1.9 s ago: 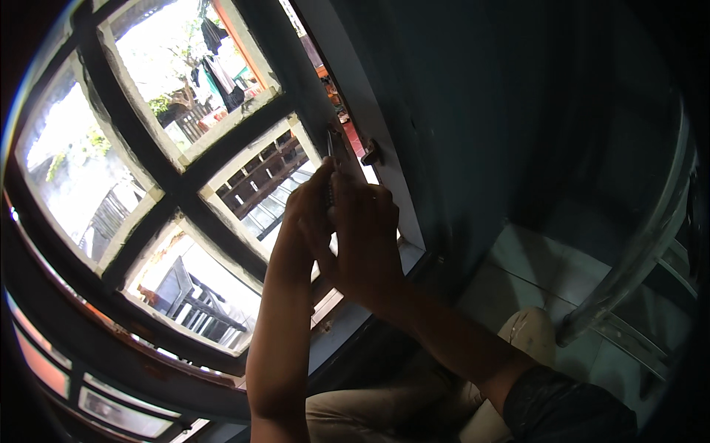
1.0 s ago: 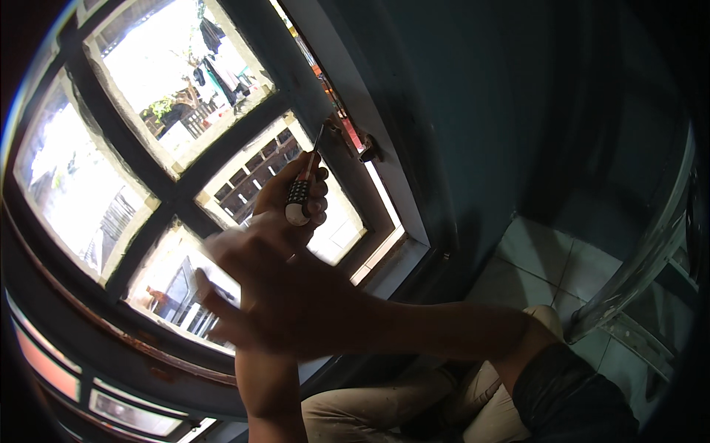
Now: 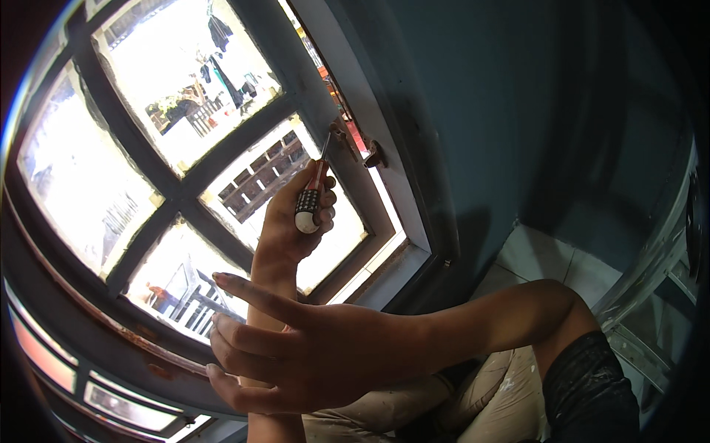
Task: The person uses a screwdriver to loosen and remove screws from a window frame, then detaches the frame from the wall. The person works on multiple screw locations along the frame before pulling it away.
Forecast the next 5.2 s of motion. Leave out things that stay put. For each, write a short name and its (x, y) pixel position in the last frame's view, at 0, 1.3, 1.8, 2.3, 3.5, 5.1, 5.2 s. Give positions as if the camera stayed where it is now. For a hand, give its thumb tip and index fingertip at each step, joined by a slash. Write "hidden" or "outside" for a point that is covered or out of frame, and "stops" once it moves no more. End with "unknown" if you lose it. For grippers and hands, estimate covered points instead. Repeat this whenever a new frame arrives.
red-handled screwdriver: (316, 183) (310, 180) (319, 159) (304, 172) (311, 175) (369, 221) (382, 238)
left hand: (305, 162)/(321, 170) (302, 157)/(317, 167) (282, 158)/(301, 166) (297, 152)/(309, 162) (299, 160)/(313, 173) (317, 249)/(312, 244) (253, 258)/(232, 244)
right hand: (255, 397)/(223, 370) (270, 405)/(234, 390) (215, 367)/(177, 340) (226, 441)/(163, 432) (226, 371)/(198, 339) (365, 257)/(366, 205) (386, 261)/(380, 216)

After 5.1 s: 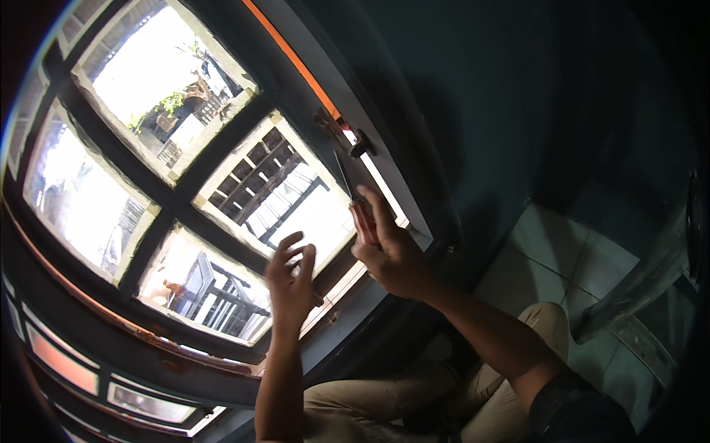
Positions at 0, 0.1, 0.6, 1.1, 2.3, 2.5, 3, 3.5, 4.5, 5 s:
red-handled screwdriver: (358, 210) (373, 227) (394, 231) (440, 270) (450, 273) (443, 278) (429, 287) (426, 286) (419, 295) (427, 290)
left hand: (310, 241)/(307, 234) (248, 253)/(228, 241) (293, 228)/(267, 217) (324, 141)/(327, 114) (320, 134)/(319, 124) (314, 135)/(313, 119) (304, 136)/(315, 114) (305, 127)/(312, 89) (324, 139)/(322, 126) (325, 137)/(319, 130)
right hand: (355, 247)/(356, 193) (376, 251)/(370, 205) (397, 248)/(384, 214) (440, 284)/(434, 258) (452, 288)/(447, 263) (444, 294)/(440, 270) (430, 301)/(426, 278) (426, 299)/(422, 277) (419, 305)/(414, 300) (427, 299)/(422, 291)

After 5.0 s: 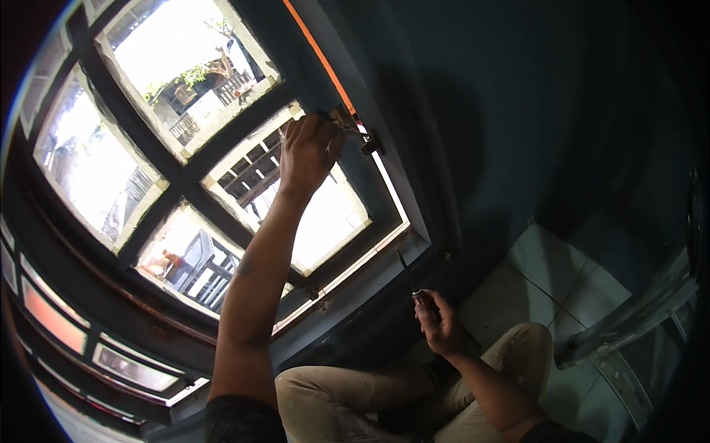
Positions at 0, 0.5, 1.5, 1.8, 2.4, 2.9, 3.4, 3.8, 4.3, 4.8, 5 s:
red-handled screwdriver: (420, 298) (414, 302) (344, 181) (343, 183) (332, 193) (346, 164) (319, 122) (336, 97) (353, 110) (346, 112) (337, 122)
wooden window sash with glass panes: (184, 181) (183, 181) (186, 178) (186, 178) (191, 174) (194, 173) (201, 169) (212, 157) (218, 149) (213, 143) (210, 146)
metal window stay arm: (352, 131) (347, 131) (338, 135) (338, 135) (338, 135) (338, 135) hidden hidden hidden hidden hidden
left hand: (340, 136)/(335, 128) (334, 146)/(328, 128) (312, 309)/(300, 300) (320, 314)/(301, 310) (319, 319)/(285, 313) (314, 311)/(292, 327) (314, 314)/(288, 320) (315, 309)/(294, 316) (308, 299)/(291, 311) (305, 290)/(286, 300) (301, 286)/(281, 296)
right hand: (419, 307)/(415, 299) (414, 312)/(412, 301) (335, 192)/(344, 181) (335, 190)/(343, 184) (333, 186)/(328, 190) (339, 172)/(349, 170) (319, 140)/(327, 123) (336, 127)/(343, 106) (341, 121)/(350, 116) (331, 124)/(343, 115) (329, 123)/(337, 117)

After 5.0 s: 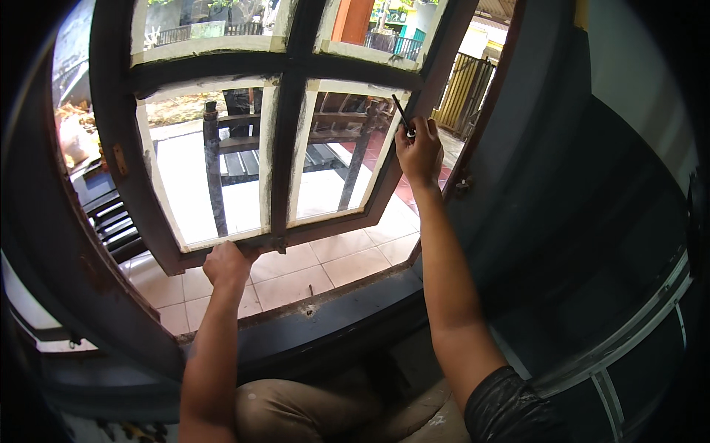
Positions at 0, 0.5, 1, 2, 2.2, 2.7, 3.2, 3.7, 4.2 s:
red-handled screwdriver: (409, 131) (412, 185) (450, 314) (404, 300) (400, 220) (415, 173) (405, 185) (419, 185) (429, 182)
wooden window sash with glass panes: (296, 65) (287, 61) (279, 61) (248, 63) (253, 64) (264, 67) stops
metal window stay arm: hidden (385, 210) (427, 338) (402, 335) hidden hidden hidden hidden hidden
left hand: (267, 253)/(235, 254) (257, 257)/(233, 263) (251, 253)/(233, 264) (239, 231)/(258, 253) (230, 233)/(258, 244) (225, 235)/(262, 242) (219, 237)/(258, 238) stops
right hand: (403, 127)/(412, 127) (404, 180)/(403, 177) (436, 315)/(433, 316) (394, 307)/(392, 293) (393, 224)/(386, 222) (401, 176)/(402, 177) (403, 191)/(399, 188) (414, 192)/(420, 188) (425, 191)/(434, 187)

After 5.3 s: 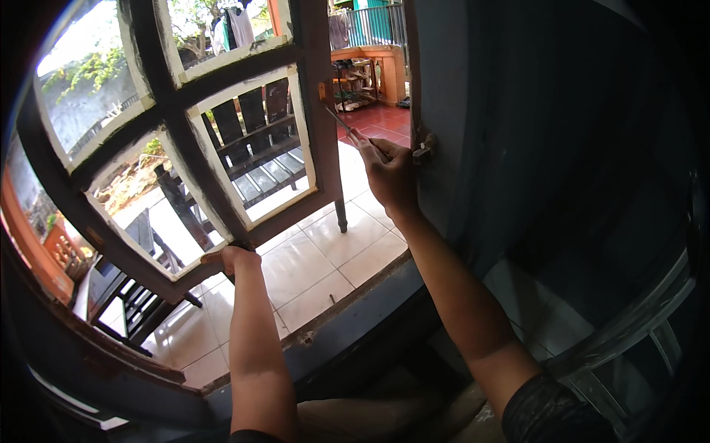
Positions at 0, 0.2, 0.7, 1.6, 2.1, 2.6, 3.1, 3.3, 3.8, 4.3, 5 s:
right hand: (364, 143)/(360, 157) (366, 140)/(364, 155) (363, 129)/(361, 142) (351, 138)/(364, 141) (359, 134)/(356, 145) (363, 129)/(346, 145) (347, 136)/(364, 145) (353, 138)/(356, 154) (348, 145)/(357, 138) (346, 153)/(355, 147) (371, 129)/(354, 137)

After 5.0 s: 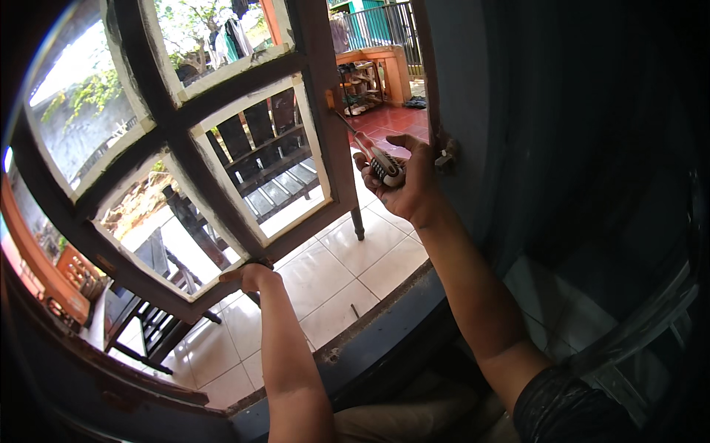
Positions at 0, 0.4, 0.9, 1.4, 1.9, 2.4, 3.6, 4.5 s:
right hand: (383, 137)/(366, 146) (364, 147)/(373, 148) (368, 147)/(371, 145) (373, 139)/(365, 148) (367, 143)/(363, 151) (358, 141)/(356, 155) (366, 140)/(369, 157) (359, 151)/(368, 149)

